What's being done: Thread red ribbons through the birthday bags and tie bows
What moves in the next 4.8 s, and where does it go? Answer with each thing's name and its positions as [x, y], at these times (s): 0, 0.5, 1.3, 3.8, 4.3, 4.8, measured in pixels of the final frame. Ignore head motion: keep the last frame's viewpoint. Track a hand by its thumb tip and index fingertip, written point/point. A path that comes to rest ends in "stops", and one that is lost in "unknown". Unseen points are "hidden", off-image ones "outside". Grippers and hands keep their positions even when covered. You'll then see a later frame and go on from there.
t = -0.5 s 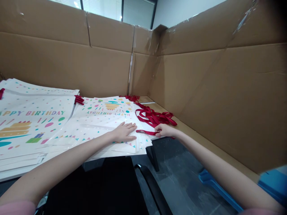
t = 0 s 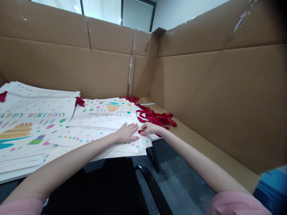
white birthday bag: [104, 122] [104, 122] [104, 122] [101, 126] [99, 129] [99, 129]
red ribbon: [141, 131] [142, 131] [151, 136] hidden hidden hidden
right hand: [142, 135]/[143, 135] [142, 134]/[143, 135] [122, 134]/[124, 127] [120, 134]/[119, 126] [121, 134]/[120, 126] [109, 159]/[105, 144]

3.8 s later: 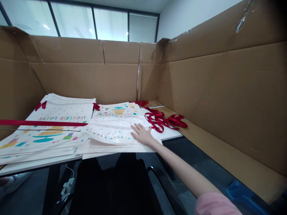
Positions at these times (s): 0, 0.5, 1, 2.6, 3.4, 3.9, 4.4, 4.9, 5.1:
white birthday bag: [117, 124] [116, 126] [116, 126] [130, 157] [130, 141] stops
red ribbon: hidden hidden hidden hidden [83, 132] [91, 126] [88, 132] [88, 126] [86, 128]
thin metal threading wire: hidden hidden hidden hidden [104, 80] [108, 85] [91, 90] [88, 97] [88, 102]
right hand: [132, 132]/[131, 126] [133, 133]/[131, 126] [124, 152]/[120, 141] [126, 113]/[129, 114] [91, 120]/[91, 122] [90, 116]/[91, 120] [95, 119]/[98, 122] [100, 124]/[102, 125] [100, 126]/[102, 127]

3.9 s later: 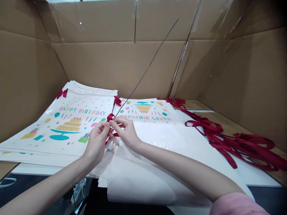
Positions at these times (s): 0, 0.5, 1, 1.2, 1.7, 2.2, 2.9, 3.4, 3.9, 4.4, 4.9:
red ribbon: [110, 128] [107, 134] [107, 125] [105, 128] [105, 130] [114, 133] [112, 133] [110, 133] [109, 133] stops
thin metal threading wire: [146, 70] [115, 78] [109, 90] [109, 96] [105, 99] [95, 110] [94, 109] [100, 109] [98, 113] [93, 115] [92, 117]
left hand: [111, 122]/[110, 129] [113, 123]/[116, 113] [91, 116]/[97, 112] [85, 120]/[93, 116] [93, 123]/[98, 117] [114, 123]/[113, 127] [117, 122]/[118, 126] [122, 128]/[121, 132] [120, 129]/[117, 133] [119, 131]/[114, 133] [118, 132]/[112, 134]
right hand: [110, 121]/[112, 127] [117, 125]/[122, 130] [122, 130]/[126, 132] [121, 132]/[125, 134] [122, 132]/[125, 135] [120, 131]/[123, 136] [120, 131]/[119, 123] [121, 132]/[121, 118] [125, 133]/[122, 127] [122, 131]/[119, 128] [122, 134]/[121, 137]

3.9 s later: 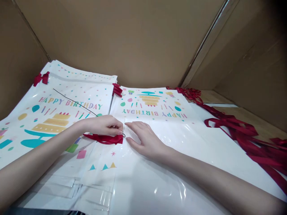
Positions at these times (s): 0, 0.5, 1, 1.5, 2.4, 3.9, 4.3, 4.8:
thin metal threading wire: [87, 109] [80, 113] [78, 115] [77, 116] [75, 114] [75, 120] stops
left hand: [122, 133]/[117, 137] [121, 137]/[113, 139] [118, 137]/[110, 139] [118, 138]/[109, 140] [117, 138]/[108, 140] [121, 136]/[109, 136] [120, 135]/[110, 136] [121, 136]/[110, 134]
right hand: [128, 138]/[124, 129] [124, 135]/[119, 131] [124, 139]/[123, 142] [123, 142]/[123, 143] [123, 139]/[127, 146] [122, 140]/[126, 142] stops

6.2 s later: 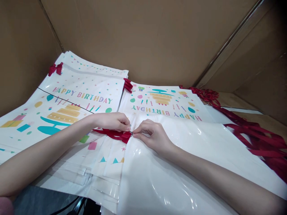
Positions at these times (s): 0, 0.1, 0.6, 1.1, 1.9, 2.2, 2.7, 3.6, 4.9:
red ribbon: [117, 136] [117, 136] [117, 135] [117, 135] [116, 137] [116, 137] [116, 137] [110, 133] [106, 132]
thin metal threading wire: [84, 109] [84, 109] [77, 107] [78, 107] [85, 110] [90, 111] [91, 114] [90, 117] [91, 118]
left hand: [131, 131]/[121, 129] [131, 131]/[121, 129] [129, 131]/[120, 131] [129, 131]/[120, 131] [132, 133]/[125, 133] [131, 133]/[125, 132] [131, 133]/[125, 131] [109, 127]/[107, 125] [111, 127]/[109, 126]
right hand: [134, 134]/[133, 135] [134, 134]/[133, 135] [134, 134]/[132, 134] [134, 134]/[132, 134] [134, 134]/[132, 134] [134, 134]/[132, 136] [134, 134]/[133, 137] [134, 138]/[129, 141] [131, 144]/[123, 138]

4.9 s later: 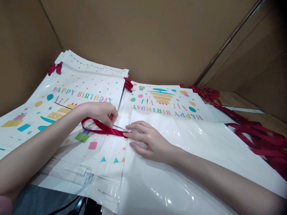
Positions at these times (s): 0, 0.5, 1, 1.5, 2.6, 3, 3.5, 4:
red ribbon: [105, 130] [105, 130] [105, 130] [105, 130] [109, 132] [111, 132] [114, 132] [115, 132]
thin metal threading wire: [91, 117] [78, 117] [112, 126] [113, 125] [102, 127] [104, 126] [93, 128] [92, 128]
left hand: [111, 126]/[109, 125] [119, 129]/[118, 130] [110, 127]/[109, 126] [110, 125]/[110, 126] [101, 124]/[103, 128] [104, 123]/[107, 129] [114, 127]/[114, 130] [100, 126]/[100, 128]
right hand: [132, 143]/[123, 137] [131, 143]/[122, 136] [132, 143]/[125, 140] [132, 143]/[124, 137] [132, 142]/[127, 137] [133, 141]/[127, 132] stops

